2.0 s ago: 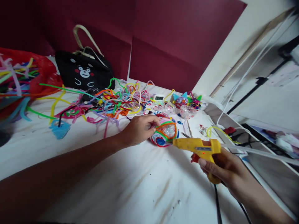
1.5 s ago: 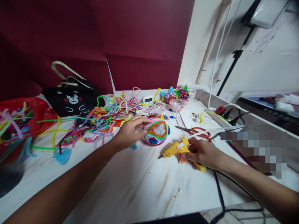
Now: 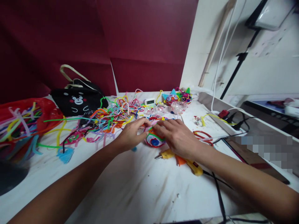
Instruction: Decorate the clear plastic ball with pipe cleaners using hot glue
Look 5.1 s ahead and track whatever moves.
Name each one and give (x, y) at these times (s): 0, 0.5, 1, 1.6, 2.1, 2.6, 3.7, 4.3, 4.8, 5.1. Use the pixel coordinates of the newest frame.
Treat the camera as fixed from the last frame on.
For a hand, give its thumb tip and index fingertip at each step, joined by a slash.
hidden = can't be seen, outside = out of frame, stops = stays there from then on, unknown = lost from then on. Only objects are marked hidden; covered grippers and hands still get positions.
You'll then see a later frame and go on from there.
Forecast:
red-handled scissors: (200, 136) (200, 136) (200, 136) (200, 136) (200, 136) (198, 135) (192, 133) (196, 114) (178, 133) (174, 133)
right hand: (163, 137)/(153, 125) (161, 145)/(152, 121) (161, 145)/(153, 120) (162, 145)/(158, 117) (204, 133)/(201, 132) (206, 136)/(201, 136) (194, 139)/(193, 130) (196, 118)/(198, 109) (183, 139)/(177, 127) (180, 137)/(174, 128)

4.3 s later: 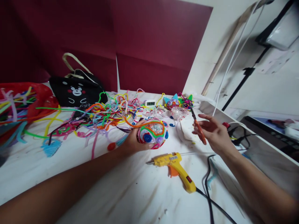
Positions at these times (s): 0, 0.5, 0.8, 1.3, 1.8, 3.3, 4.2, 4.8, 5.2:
ball decorated with pipe cleaners: (152, 133) (152, 136) (153, 136) (153, 136) (153, 136) (152, 135) (155, 140) stops
red-handled scissors: (197, 124) (174, 142) (170, 141) (167, 140) (166, 140) (171, 158) (184, 141) stops
left hand: (154, 145)/(146, 121) (156, 149)/(149, 123) (157, 149)/(152, 123) (155, 149)/(152, 124) (155, 149)/(151, 126) (155, 150)/(146, 123) (153, 155)/(148, 120) (152, 156)/(154, 130) (151, 156)/(152, 129)
right hand: (196, 127)/(199, 118) (179, 148)/(175, 135) (176, 145)/(172, 134) (172, 145)/(170, 134) (170, 145)/(168, 135) (176, 164)/(170, 147) (173, 135)/(173, 132) (187, 159)/(184, 157) (182, 171)/(182, 165)

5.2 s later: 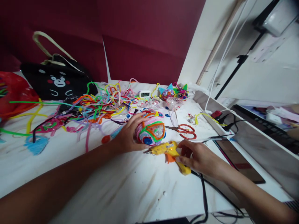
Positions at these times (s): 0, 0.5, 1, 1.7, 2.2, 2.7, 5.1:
yellow hot glue gun: (171, 151) (171, 151) (172, 151) (173, 151) (185, 135) (182, 128) hidden
left hand: (148, 147)/(148, 120) (147, 144)/(146, 119) (145, 142)/(144, 119) (145, 139)/(138, 123) (143, 134)/(144, 120) (144, 136)/(145, 121) (146, 137)/(148, 124)
right hand: (178, 157)/(178, 152) (175, 161)/(180, 160) (179, 161)/(180, 160) (181, 165)/(183, 161) (191, 153)/(188, 146) (178, 142)/(178, 139) unknown

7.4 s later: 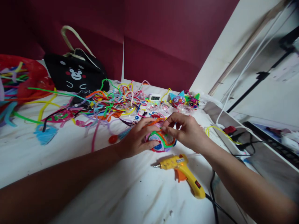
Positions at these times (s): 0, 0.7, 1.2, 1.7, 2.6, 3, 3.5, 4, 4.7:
left hand: (157, 143)/(161, 131) (158, 142)/(157, 128) (157, 142)/(157, 130) (158, 142)/(159, 133) (154, 138)/(157, 129) (152, 135)/(156, 126) (150, 134)/(155, 125) (149, 135)/(156, 125) (147, 134)/(154, 124)
right hand: (164, 128)/(164, 128) (162, 129)/(163, 129) (161, 130)/(163, 126) (163, 131)/(163, 126) (185, 136)/(169, 124) (184, 141)/(173, 125) (183, 143)/(178, 125) (185, 143)/(183, 124) (172, 150)/(175, 126)

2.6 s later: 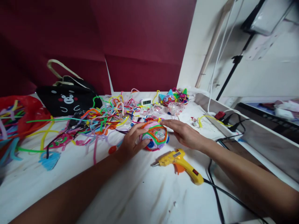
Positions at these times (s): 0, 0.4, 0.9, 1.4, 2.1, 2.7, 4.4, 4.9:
left hand: (148, 140)/(149, 132) (146, 138)/(148, 129) (144, 138)/(147, 129) (143, 138)/(147, 128) (141, 138)/(146, 127) (144, 139)/(147, 127) stops
right hand: (176, 131)/(159, 125) (177, 137)/(162, 125) (177, 139)/(167, 124) (178, 138)/(169, 122) (167, 148)/(165, 125) (173, 139)/(168, 122) (174, 132)/(157, 128) (155, 130)/(157, 132)

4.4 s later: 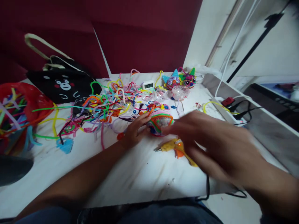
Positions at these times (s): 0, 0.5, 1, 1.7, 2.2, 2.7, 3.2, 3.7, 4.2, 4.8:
left hand: (148, 129)/(151, 118) (149, 129)/(151, 118) (148, 129)/(151, 118) (149, 131)/(153, 119) (149, 132)/(152, 120) (149, 132)/(150, 117) (143, 124)/(146, 115) (144, 122)/(148, 121) (146, 125)/(150, 118) (146, 121)/(149, 116)
right hand: (177, 131)/(160, 126) (157, 121)/(159, 123) (171, 151)/(163, 154) (173, 126)/(164, 119) (173, 127)/(162, 116) (173, 128)/(163, 115) (174, 127)/(164, 114) (175, 128)/(165, 116) (176, 127)/(167, 117) (177, 126)/(167, 117)

